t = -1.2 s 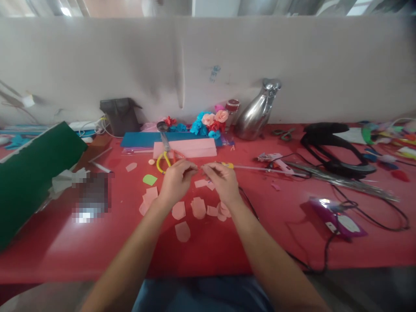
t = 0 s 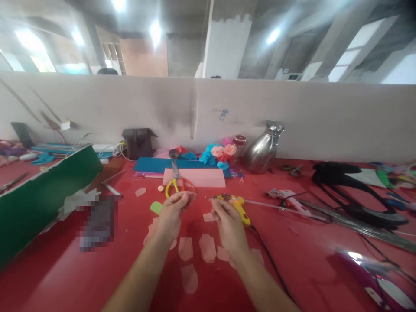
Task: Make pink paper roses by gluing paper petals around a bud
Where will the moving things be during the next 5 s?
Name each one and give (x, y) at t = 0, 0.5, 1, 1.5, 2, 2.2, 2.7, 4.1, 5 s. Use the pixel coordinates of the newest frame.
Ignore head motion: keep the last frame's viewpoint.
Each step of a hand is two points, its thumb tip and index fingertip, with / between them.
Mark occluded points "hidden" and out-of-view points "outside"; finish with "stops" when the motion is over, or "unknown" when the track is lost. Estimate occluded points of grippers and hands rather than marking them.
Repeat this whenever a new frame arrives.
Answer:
thin wooden stick: (192, 193) (188, 194) (185, 195) (183, 195) (183, 195) (198, 206) hidden (213, 220) (216, 223)
left hand: (189, 194)/(191, 194) (177, 189)/(176, 195) (176, 197)/(177, 194) (186, 202)/(186, 201) (194, 208)/(192, 207) (209, 224)/(210, 228) (233, 250)/(239, 252) (216, 242)/(221, 243) (223, 251)/(226, 247)
right hand: (214, 200)/(210, 204) (235, 204)/(234, 198) (264, 263)/(257, 259) (242, 252)/(236, 254) (241, 252)/(243, 262) (237, 250)/(241, 259) (241, 250)/(237, 255) (236, 249)/(233, 254) (241, 260)/(239, 263)

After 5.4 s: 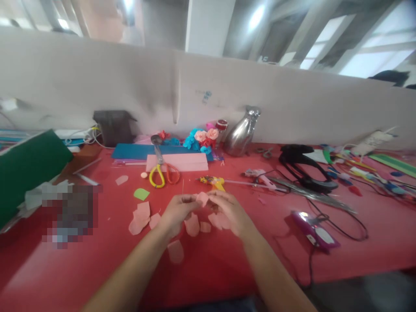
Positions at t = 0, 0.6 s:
thin wooden stick: (183, 187) (169, 176)
small pink paper petal: (203, 198) (186, 189)
left hand: (204, 202)/(201, 206) (188, 185)/(184, 189)
right hand: (208, 195)/(205, 199) (193, 187)/(191, 190)

